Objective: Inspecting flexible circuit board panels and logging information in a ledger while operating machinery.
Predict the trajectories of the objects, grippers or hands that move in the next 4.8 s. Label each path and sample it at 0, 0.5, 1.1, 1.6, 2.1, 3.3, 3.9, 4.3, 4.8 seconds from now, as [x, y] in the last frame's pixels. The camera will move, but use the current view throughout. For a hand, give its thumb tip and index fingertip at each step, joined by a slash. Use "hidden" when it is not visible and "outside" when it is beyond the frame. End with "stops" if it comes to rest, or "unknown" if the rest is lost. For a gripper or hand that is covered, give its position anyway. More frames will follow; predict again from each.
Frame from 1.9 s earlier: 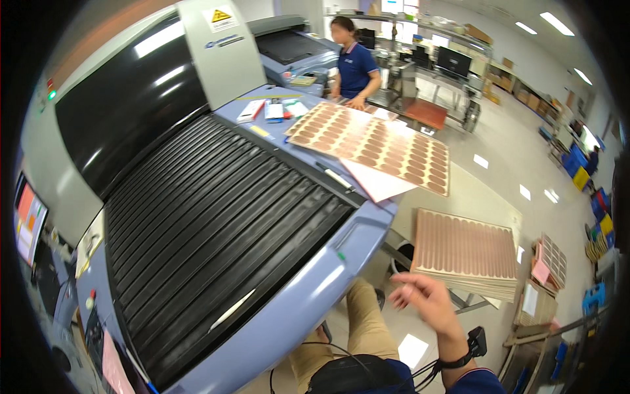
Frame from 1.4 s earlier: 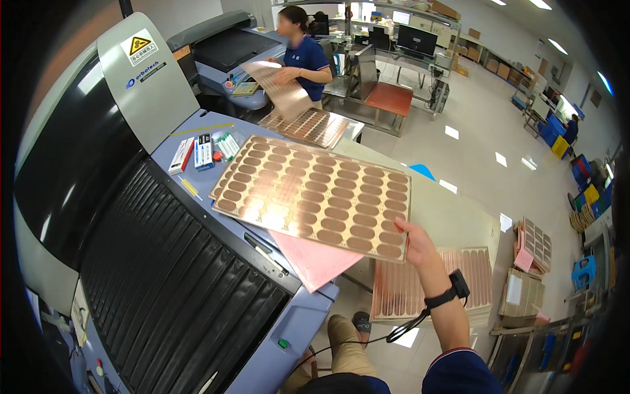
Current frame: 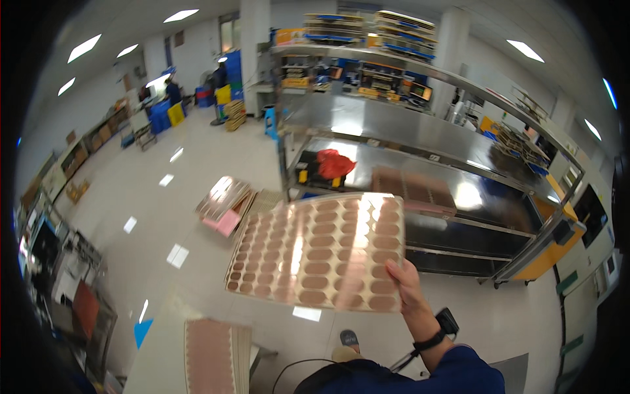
copper panels with oval pattern: [317, 251] [442, 188] [444, 170] [437, 152] [427, 140] hidden hidden hidden hidden
left hand: outside [217, 305]/[212, 302] [231, 237]/[228, 235] [277, 253]/[274, 254] [332, 310]/[329, 314] outside unknown
right hand: [388, 263]/[379, 255] [512, 245]/[508, 239] [491, 209]/[485, 208] [488, 160]/[489, 164] [454, 148]/[454, 144] outside unknown

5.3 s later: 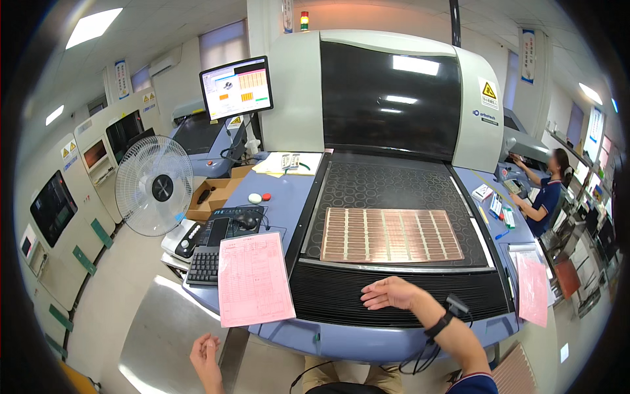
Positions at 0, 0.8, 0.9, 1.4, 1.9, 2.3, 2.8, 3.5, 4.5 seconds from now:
pink process card in plastic sleeve: [255, 279] [255, 279] [255, 279] [255, 279] [255, 279] [255, 279] [255, 279] [253, 278] [135, 344]
left hand: [209, 340]/[209, 333] [223, 286]/[211, 277] [222, 287]/[209, 276] [316, 270]/[304, 253] [320, 249]/[306, 238] [318, 269]/[308, 259] [220, 282]/[208, 271] [222, 311]/[212, 316] [174, 383]/[173, 380]
right hand: [371, 286]/[364, 291] [370, 282]/[383, 264] [372, 281]/[384, 265] [373, 280]/[384, 264] [371, 281]/[383, 265] [368, 285]/[380, 265] [370, 282]/[383, 264] [392, 284]/[395, 270] outside

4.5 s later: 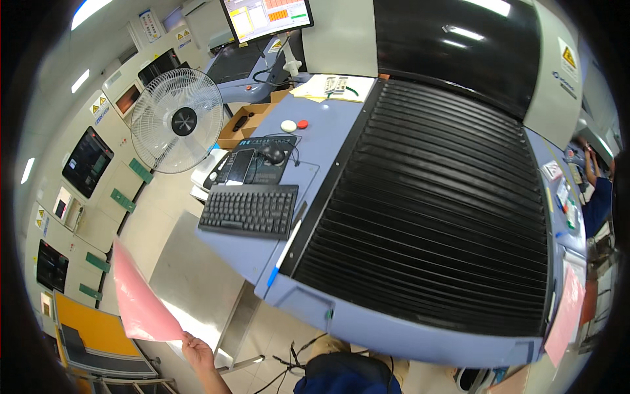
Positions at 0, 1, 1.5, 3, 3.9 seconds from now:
pink process card in plastic sleeve: [140, 300] [150, 301] [355, 325] [409, 332] [421, 296]
pink process card in plastic sleeve: [565, 315] [565, 315] [565, 315] hidden [506, 343]
left hand: [179, 335]/[179, 331] [204, 309]/[203, 304] [248, 330]/[256, 328] [307, 357]/[314, 351] [316, 364]/[325, 360]
right hand: [397, 369]/[388, 375] [435, 380]/[422, 374] [470, 386]/[464, 379] outside outside/[482, 393]

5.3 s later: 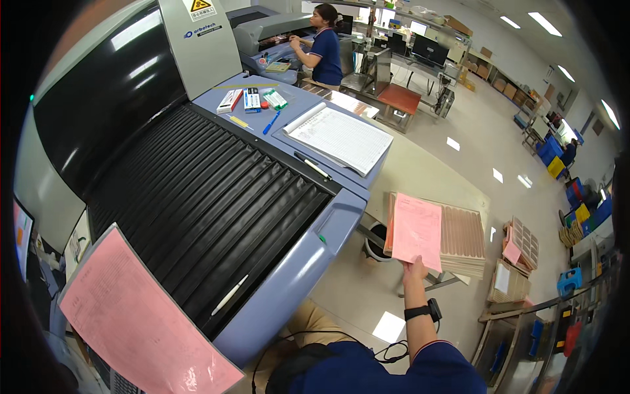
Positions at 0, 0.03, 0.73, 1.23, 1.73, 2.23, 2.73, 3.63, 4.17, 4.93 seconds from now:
copper panel with narrow strip pattern: hidden hidden [165, 241] [165, 241] [165, 241] [165, 241] [165, 241] [165, 241] [165, 241] [55, 285]
pink process card in plastic sleeve: [138, 320] [138, 323] [188, 329] [198, 321] [201, 312] [213, 313] [207, 317] stops
pink process card in plastic sleeve: [417, 231] [416, 232] [404, 234] stops
white marker with blue cap: [151, 380] [151, 380] [151, 380] [151, 380] [151, 380] [151, 380] [189, 320] [232, 163] [233, 162] [228, 184]
left hand: outside/[165, 383] [167, 393]/[163, 382] outside [201, 393]/[203, 385] [202, 390]/[205, 382] outside [193, 359]/[190, 359] [142, 322]/[136, 320] [143, 324]/[135, 321] unknown
right hand: [420, 256]/[417, 256] [419, 257]/[416, 256] [306, 161]/[307, 152] [238, 262]/[231, 252] [259, 280]/[252, 271] [237, 313]/[229, 306] [194, 323]/[174, 310] [222, 184]/[225, 186] [227, 183]/[229, 185] [206, 182]/[204, 180]

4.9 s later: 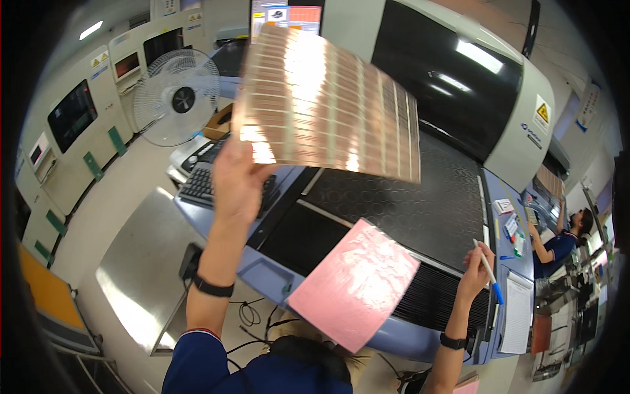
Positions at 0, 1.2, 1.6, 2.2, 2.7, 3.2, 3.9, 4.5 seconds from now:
copper panel with narrow strip pattern: [330, 106] [203, 282] stops
pink process card in plastic sleeve: [354, 285] [354, 285] [345, 273] [363, 283] [362, 280] [349, 272] [354, 268] [354, 268]
white marker with blue cap: [488, 271] [270, 223] stops
white paper ledger pad: [517, 315] [517, 315] [509, 322] [507, 343] [490, 328] [402, 312] stops
white pen with black grip: [496, 309] [496, 309] [496, 309] [496, 309] [496, 309] [496, 309] [527, 266] [428, 288]
left hand: [246, 142]/[253, 129] [147, 290]/[143, 287] [295, 306]/[303, 284] [323, 329]/[334, 308] [343, 335]/[344, 309] [347, 338]/[360, 311] [353, 332]/[366, 309] [368, 321]/[379, 305]
right hand: [476, 248]/[475, 244] [502, 307]/[510, 308] [504, 346]/[500, 349] [502, 369]/[501, 365] [477, 374]/[482, 369] [480, 350]/[499, 349] [533, 273]/[529, 266] [401, 286]/[399, 284]

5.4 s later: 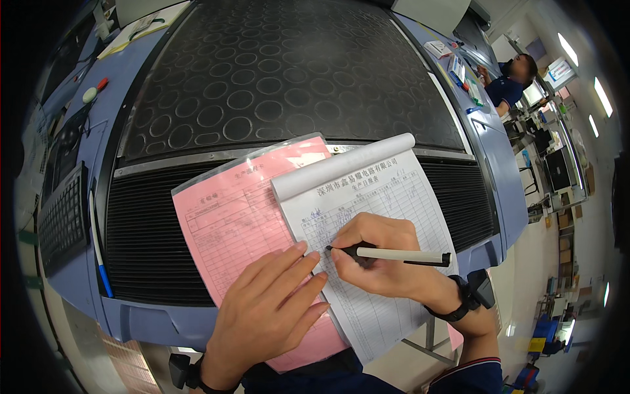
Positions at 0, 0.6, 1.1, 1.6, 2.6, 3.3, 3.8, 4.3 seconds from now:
white pen with black grip: [391, 254] [390, 253] [393, 253] [397, 251] [406, 243] [403, 247] [408, 244] [412, 241]
right hand: [337, 256]/[343, 248] [337, 256]/[342, 249] [340, 255]/[348, 248] [344, 250]/[354, 247] [354, 244]/[361, 240] [353, 246]/[360, 240] [355, 247]/[362, 242] [358, 244]/[366, 241]

